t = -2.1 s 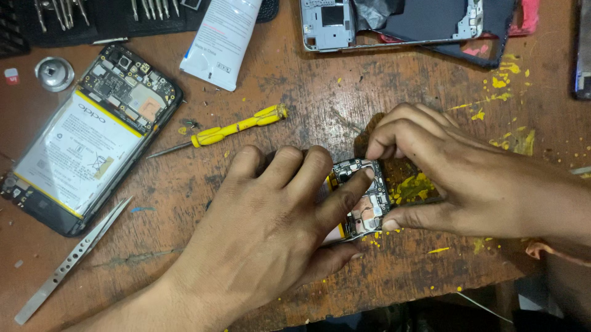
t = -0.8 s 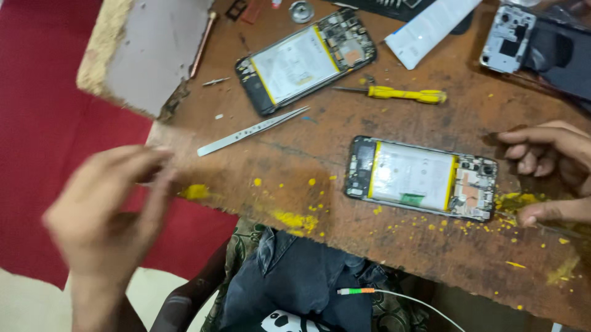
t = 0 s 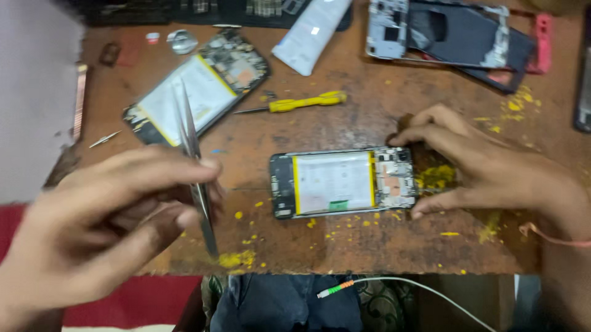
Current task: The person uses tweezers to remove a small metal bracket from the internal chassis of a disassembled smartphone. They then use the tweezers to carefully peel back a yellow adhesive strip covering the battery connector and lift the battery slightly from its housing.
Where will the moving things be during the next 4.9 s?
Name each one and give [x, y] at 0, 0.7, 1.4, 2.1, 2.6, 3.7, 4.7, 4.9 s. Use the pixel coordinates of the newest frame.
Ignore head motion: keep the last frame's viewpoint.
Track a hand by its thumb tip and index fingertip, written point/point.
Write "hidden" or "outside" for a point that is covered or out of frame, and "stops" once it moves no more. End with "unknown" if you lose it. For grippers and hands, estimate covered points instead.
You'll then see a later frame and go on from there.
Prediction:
metal tweezers: [195, 166] [299, 134] [328, 136] [327, 180] [330, 174] [325, 145] [462, 83] [436, 68]
small square camera module: [403, 156] [403, 156] [403, 156] [403, 156] [403, 156] [386, 158] [488, 131] [476, 129]
left hand: [190, 211]/[218, 162] [342, 144]/[346, 131] [372, 151]/[371, 141] [360, 180]/[371, 163] [369, 172]/[375, 156] [362, 159]/[363, 152] [496, 100]/[489, 106] [471, 87]/[459, 92]
right hand: [419, 220]/[395, 148] [410, 193]/[396, 145] [412, 185]/[404, 150] [407, 185]/[398, 152] [408, 185]/[395, 150] [403, 186]/[391, 151] [392, 254]/[442, 213] [390, 244]/[430, 203]

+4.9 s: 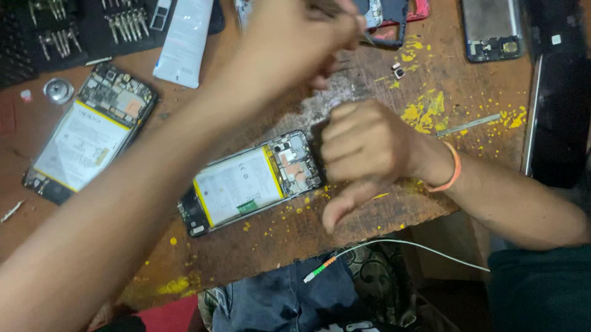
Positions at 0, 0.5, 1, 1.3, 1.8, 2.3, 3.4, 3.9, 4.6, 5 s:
metal tweezers: [337, 11] [170, 191] [231, 260] [229, 257] [219, 251] [246, 250] [254, 252] [261, 253] [266, 251] [191, 262]
opened smartphone with green battery tab: [249, 184] [249, 184] [253, 183] [249, 185] [242, 178] [241, 178] [236, 176] [237, 174] [235, 172] [243, 175]
left hand: [366, 26]/[359, 35] [217, 182]/[211, 164] [253, 245]/[233, 241] [247, 246]/[233, 234] [250, 230]/[221, 232] [267, 223]/[251, 226] [271, 233]/[265, 222] [276, 234]/[264, 230] [283, 237]/[266, 232] [243, 204]/[238, 207]
right hand: [330, 226]/[361, 171] [348, 213]/[283, 120] [341, 208]/[298, 134] [340, 209]/[297, 145] [336, 198]/[325, 183] [336, 194]/[328, 180] [336, 194]/[324, 179] [337, 192]/[326, 180] [337, 191]/[325, 178] [343, 194]/[329, 170]

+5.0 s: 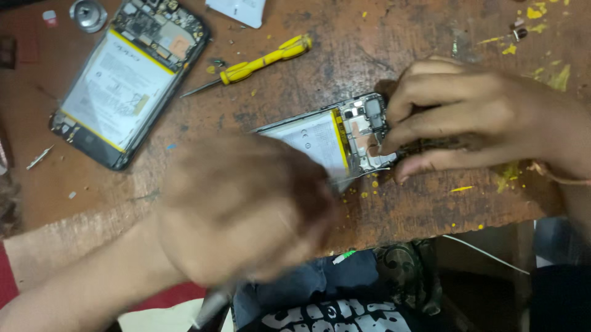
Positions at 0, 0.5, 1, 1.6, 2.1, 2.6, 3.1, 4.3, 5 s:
metal tweezers: [263, 258] [252, 162] [251, 156] [303, 219] [333, 227] [355, 239] [350, 244] [349, 238] [348, 248]
opened smartphone with green battery tab: [309, 148] [295, 159] [295, 159] [300, 153] [303, 154] [307, 150] [299, 153] [300, 153] [293, 156]
left hand: [325, 190]/[322, 194] [304, 161]/[298, 139] [297, 164]/[295, 133] [345, 217]/[333, 191] [367, 215]/[361, 194] [365, 224]/[364, 206] [353, 246]/[357, 216] [355, 229]/[354, 208] [359, 241]/[360, 209]
right hand: [406, 177]/[393, 146] [412, 225]/[395, 197] [406, 123]/[389, 102] [410, 167]/[369, 99] [404, 176]/[363, 104] [404, 172]/[366, 97] [404, 173]/[364, 93] [404, 172]/[363, 96] [405, 173]/[364, 90]

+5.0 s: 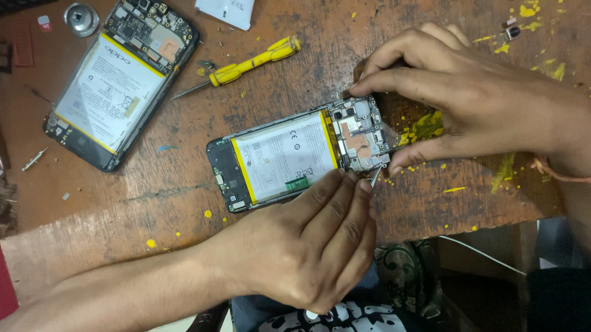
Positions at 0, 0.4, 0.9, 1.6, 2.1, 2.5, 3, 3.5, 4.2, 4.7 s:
metal tweezers: [346, 242] [346, 242] [341, 259] [297, 140] [288, 162] [178, 192] [231, 183] [232, 182] outside [261, 314]
opened smartphone with green battery tab: [295, 155] [297, 156] [302, 156] [301, 167] [291, 180] [302, 161] [305, 192] [306, 207] [294, 199] [290, 194]
phone motherboard with copper patch: [361, 135] [362, 136] [371, 138] [414, 80] [409, 101] stops
left hand: [357, 238]/[358, 206] [354, 242]/[360, 209] [349, 255]/[345, 224] [313, 222]/[314, 128] [264, 205]/[314, 146] [260, 230]/[204, 197] [309, 262]/[241, 147] [263, 283]/[264, 144] [284, 309]/[274, 303] [284, 291]/[278, 293]
right hand: [406, 177]/[365, 96] [406, 183]/[364, 100] [414, 175]/[376, 97] [445, 126]/[430, 32] [442, 148]/[413, 94] [414, 208]/[416, 128] [349, 248]/[380, 210] [330, 284]/[344, 258] [332, 276]/[317, 205] [328, 273]/[314, 201]

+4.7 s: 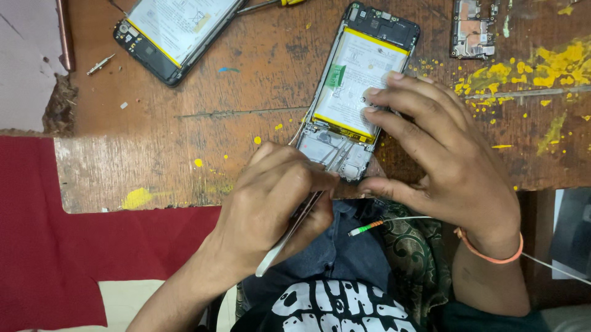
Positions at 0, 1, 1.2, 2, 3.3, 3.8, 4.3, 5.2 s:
metal tweezers: [303, 210] [311, 215] [312, 235] [312, 268] [295, 204] [299, 198] [300, 186] [297, 180]
opened smartphone with green battery tab: [356, 92] [369, 88] [364, 90] stops
left hand: [324, 198]/[327, 189] [332, 202]/[336, 181] [346, 229]/[337, 211] [342, 274]/[335, 254] [340, 194]/[336, 166] [335, 191]/[339, 162] [324, 188]/[343, 161] [324, 181]/[342, 154]
right hand: [363, 196]/[368, 116] [371, 196]/[381, 116] [387, 199]/[399, 163] [414, 218]/[416, 213] [305, 245]/[319, 228] [303, 246]/[315, 226] [372, 215]/[425, 129] [359, 201]/[398, 108]

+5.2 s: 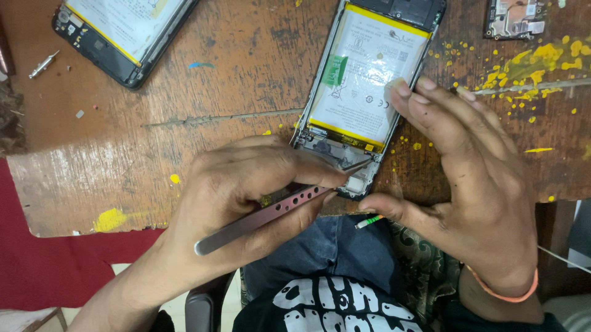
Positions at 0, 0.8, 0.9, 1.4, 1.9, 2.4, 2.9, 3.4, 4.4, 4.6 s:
metal tweezers: [284, 206] [299, 235] [304, 237] [318, 241] [327, 238] [327, 239] [325, 237] [322, 235] [321, 243] [325, 242]
left hand: [318, 201]/[340, 170] [340, 210]/[340, 190] [337, 219]/[339, 192] [342, 218]/[333, 204] [350, 216]/[328, 221] [350, 212]/[326, 220] [342, 220]/[333, 206] [340, 221]/[333, 204] [340, 220]/[333, 213] [341, 224]/[336, 214]

